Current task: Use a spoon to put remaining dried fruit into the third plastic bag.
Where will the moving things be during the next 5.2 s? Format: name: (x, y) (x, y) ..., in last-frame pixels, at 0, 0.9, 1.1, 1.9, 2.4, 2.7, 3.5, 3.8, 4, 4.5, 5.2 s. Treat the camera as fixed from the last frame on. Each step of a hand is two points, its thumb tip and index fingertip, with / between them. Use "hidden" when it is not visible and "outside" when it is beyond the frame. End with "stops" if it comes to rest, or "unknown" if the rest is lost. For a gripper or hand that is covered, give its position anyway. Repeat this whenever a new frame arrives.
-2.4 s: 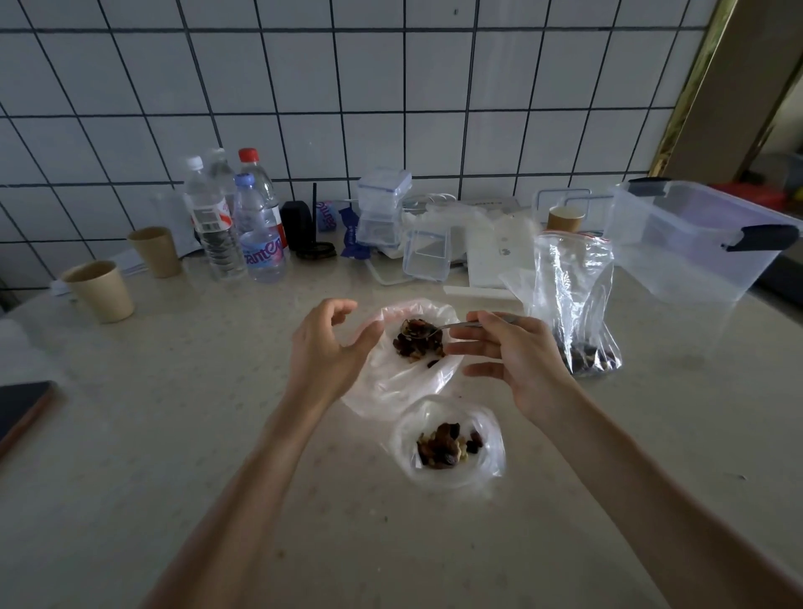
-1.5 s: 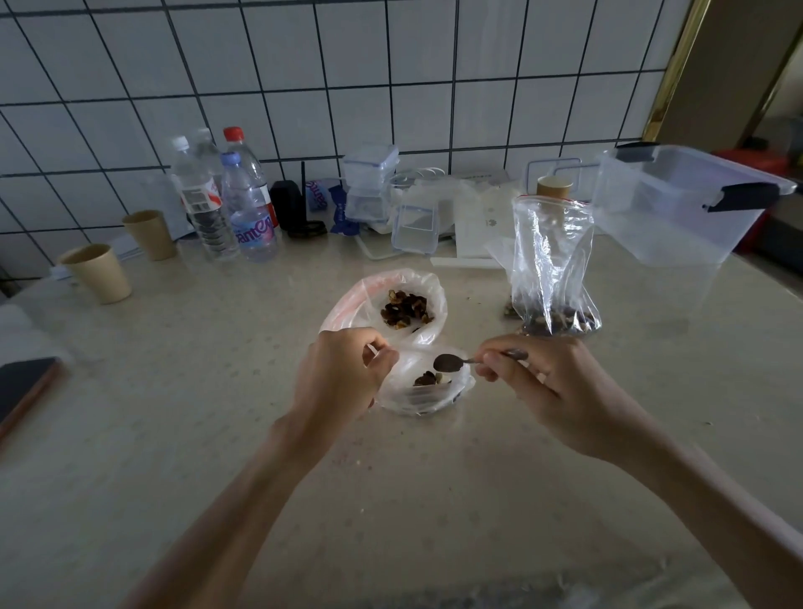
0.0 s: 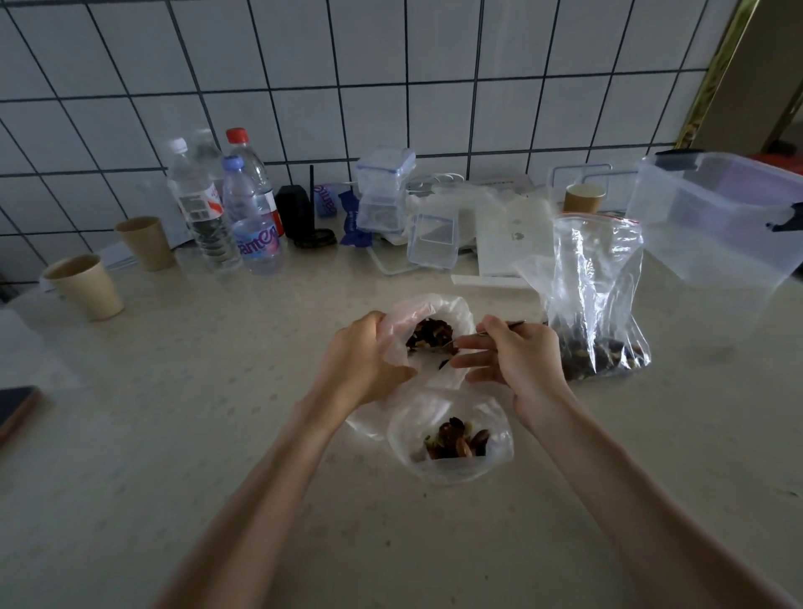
metal spoon: (454, 344) (468, 337) (469, 336) (492, 337) (487, 423) (499, 379) (468, 339) (457, 335) (451, 330) (450, 332) (485, 329)
thin white plastic bag with pink print: (412, 345) (409, 351) (405, 351) (410, 344) (410, 344) (410, 344) (409, 341) (406, 344) (405, 342) (394, 350) (406, 350)
left hand: (418, 366)/(392, 330) (420, 377)/(397, 331) (410, 341)/(385, 315) (401, 371)/(388, 379) (394, 391)/(398, 404) (395, 389)/(381, 399) (404, 366)/(369, 321) (406, 373)/(375, 335) (409, 370)/(389, 358) (390, 310)/(378, 358) (385, 318)/(365, 305)
right hand: (487, 322)/(470, 338) (484, 329)/(471, 335) (495, 326)/(479, 333) (521, 316)/(496, 331) (520, 413)/(494, 419) (541, 359)/(517, 376) (478, 323)/(460, 340) (474, 322)/(461, 329) (469, 322)/(454, 333) (472, 322)/(455, 329) (528, 312)/(502, 322)

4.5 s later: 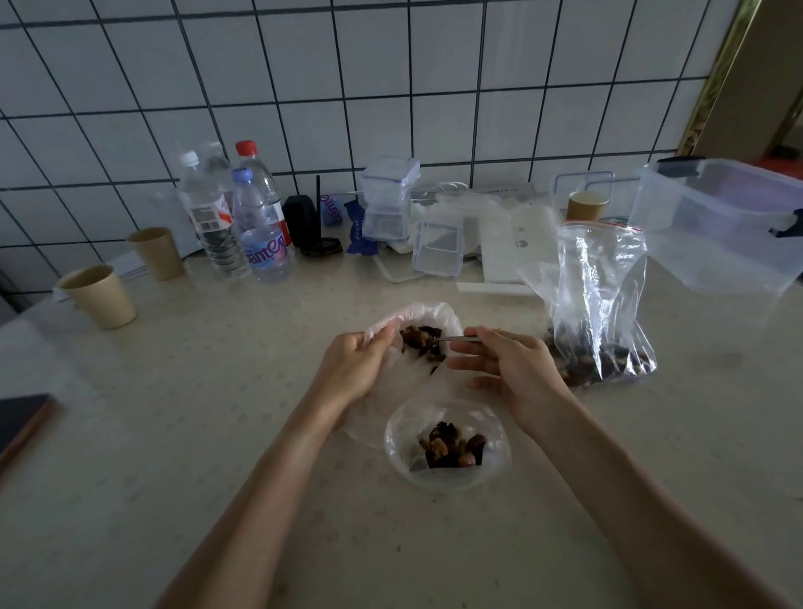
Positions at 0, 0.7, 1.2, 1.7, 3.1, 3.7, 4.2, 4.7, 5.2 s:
metal spoon: (457, 339) (492, 336) (520, 416) (515, 408) (458, 342) (471, 343) (481, 329) (510, 401) (504, 420)
clear plastic bag with rolled rim: (448, 443) (448, 443) (453, 438) (450, 432) (447, 437) (447, 437) (447, 437) (447, 437) (446, 425)
left hand: (398, 318)/(385, 365) (393, 326)/(374, 313) (417, 392)/(408, 403) (419, 387)/(404, 397) (400, 308)/(408, 324) (399, 310)/(410, 322) (393, 314)/(385, 301) (410, 403)/(412, 398) (399, 383)/(401, 392)
right hand: (478, 329)/(462, 336) (534, 319)/(509, 329) (562, 385)/(539, 408) (556, 393)/(526, 403) (484, 332)/(466, 341) (506, 331)/(484, 342) (513, 312)/(488, 326) (552, 375)/(526, 394) (542, 425)/(518, 419)

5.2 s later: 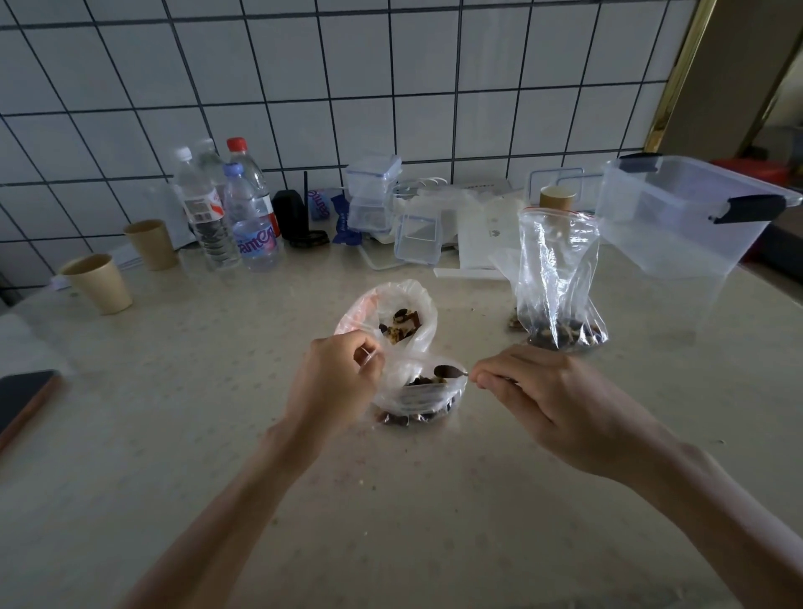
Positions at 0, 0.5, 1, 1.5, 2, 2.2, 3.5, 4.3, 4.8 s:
metal spoon: (462, 373) (459, 322) (439, 328) (435, 336) (435, 342) (432, 341) (435, 327) (440, 326) (442, 324)
thin white plastic bag with pink print: (391, 318) (391, 318) (386, 325) (385, 325) (387, 325) (390, 325) (379, 336) stops
left hand: (377, 352)/(378, 361) (363, 321)/(348, 323) (359, 341)/(347, 331) (374, 325)/(349, 310) (369, 355)/(350, 326) (380, 370)/(356, 329) (397, 319)/(386, 311) (389, 306)/(397, 307) (393, 307)/(384, 292)
right hand: (490, 373)/(475, 374) (498, 298)/(477, 317) (460, 299)/(448, 324) (462, 305)/(450, 329) (444, 320)/(433, 341) (459, 314)/(445, 335) (455, 314)/(441, 328) stops

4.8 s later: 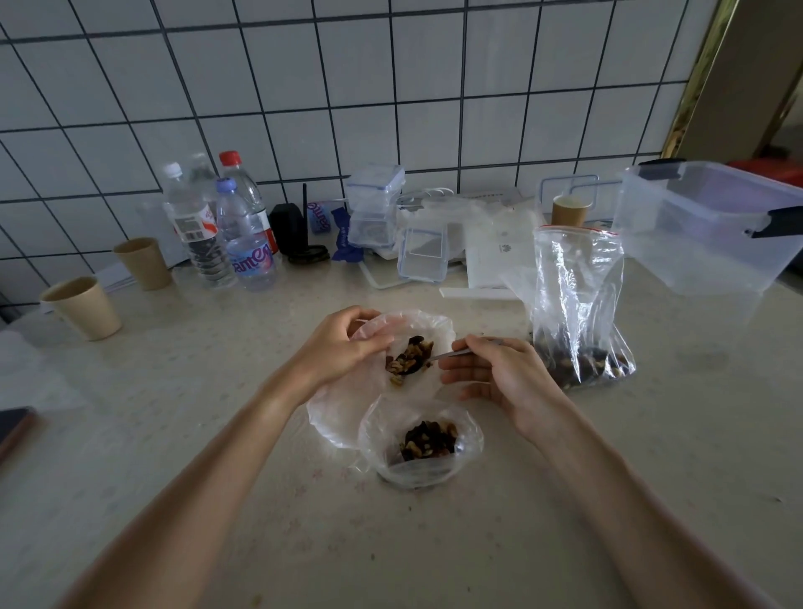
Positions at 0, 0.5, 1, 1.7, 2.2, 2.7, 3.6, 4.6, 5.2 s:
metal spoon: (449, 354) (460, 337) (472, 399) (456, 350) (437, 367) (435, 365) (447, 356) (450, 359) (458, 343)
thin white plastic bag with pink print: (379, 368) (386, 368) (386, 368) (386, 368) (383, 360) (380, 364) (375, 378) (388, 376) (379, 393)
left hand: (395, 335)/(386, 317) (364, 349)/(356, 336) (374, 379)/(370, 396) (363, 347)/(320, 335) (376, 373)/(353, 390) (374, 391)/(360, 381) (419, 341)/(414, 335) (408, 329)/(412, 331) (386, 326)/(382, 304)
right hand: (467, 338)/(450, 353) (490, 315)/(470, 332) (497, 378)/(480, 397) (484, 327)/(466, 345) (467, 339)/(450, 361) (454, 346)/(443, 361) (468, 338)/(456, 355) (467, 345)/(453, 355) (485, 326)/(467, 339)

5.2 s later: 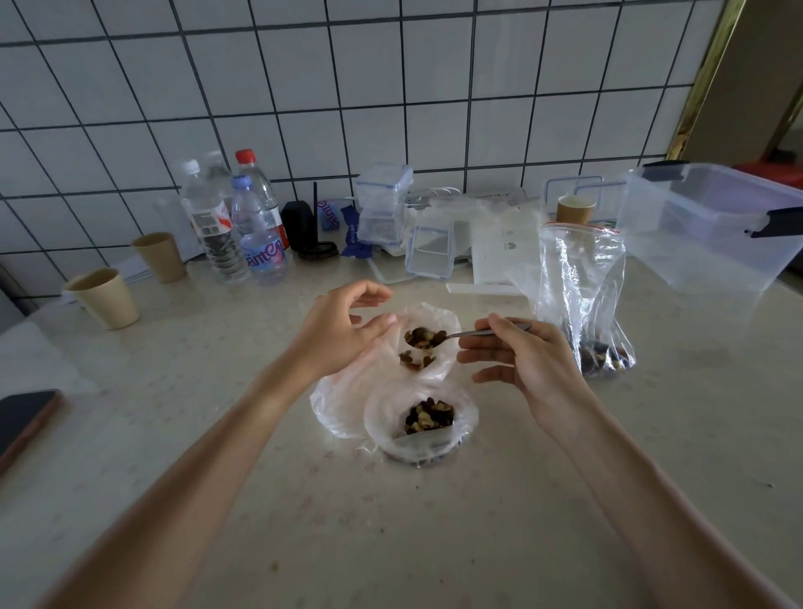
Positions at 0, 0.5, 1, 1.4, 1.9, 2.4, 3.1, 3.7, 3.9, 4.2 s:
metal spoon: (464, 334) (484, 371) (444, 391) (469, 347) (456, 345) (451, 355) (453, 349) (441, 351) (451, 349) (436, 342)
thin white plastic bag with pink print: (383, 364) (383, 364) (383, 364) (383, 364) (402, 345) (397, 348) (386, 344) (382, 339) (381, 342) (386, 348)
left hand: (395, 317)/(391, 296) (400, 380)/(388, 389) (394, 365)/(399, 372) (381, 331)/(372, 347) (405, 353)/(366, 349) (359, 366)/(355, 375) (371, 366)/(355, 357) (351, 333)/(351, 338) (354, 340)/(346, 335) (374, 334)/(354, 342)
right hand: (490, 317)/(473, 330) (514, 339)/(494, 364) (462, 379)/(444, 389) (507, 319)/(487, 340) (483, 317)/(466, 338) (472, 327)/(460, 351) (473, 321)/(462, 344) (458, 329)/(447, 351) (471, 322)/(459, 345) (453, 330)/(439, 339)

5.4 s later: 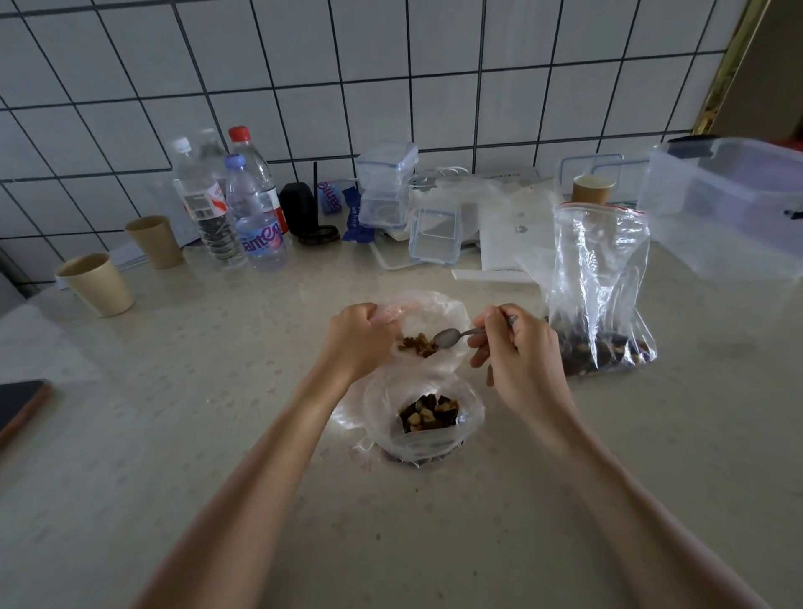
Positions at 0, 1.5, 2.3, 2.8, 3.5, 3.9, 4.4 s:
metal spoon: (472, 331) (468, 340) (472, 322) (483, 333) (465, 354) (465, 317) (455, 345)
thin white plastic bag with pink print: (414, 334) (410, 338) (401, 344) (398, 336) (398, 336) (398, 336) (405, 333)
left hand: (396, 318)/(390, 339) (403, 322)/(405, 323) (399, 324)/(374, 299) (384, 351)/(375, 369) (374, 370)/(367, 380) (388, 330)/(343, 307) (382, 357)/(362, 371)
right hand: (494, 309)/(476, 330) (492, 320)/(471, 337) (508, 302)/(481, 317) (533, 295)/(503, 323) (500, 328)/(478, 353) (496, 284)/(476, 311) (485, 303)/(471, 338)

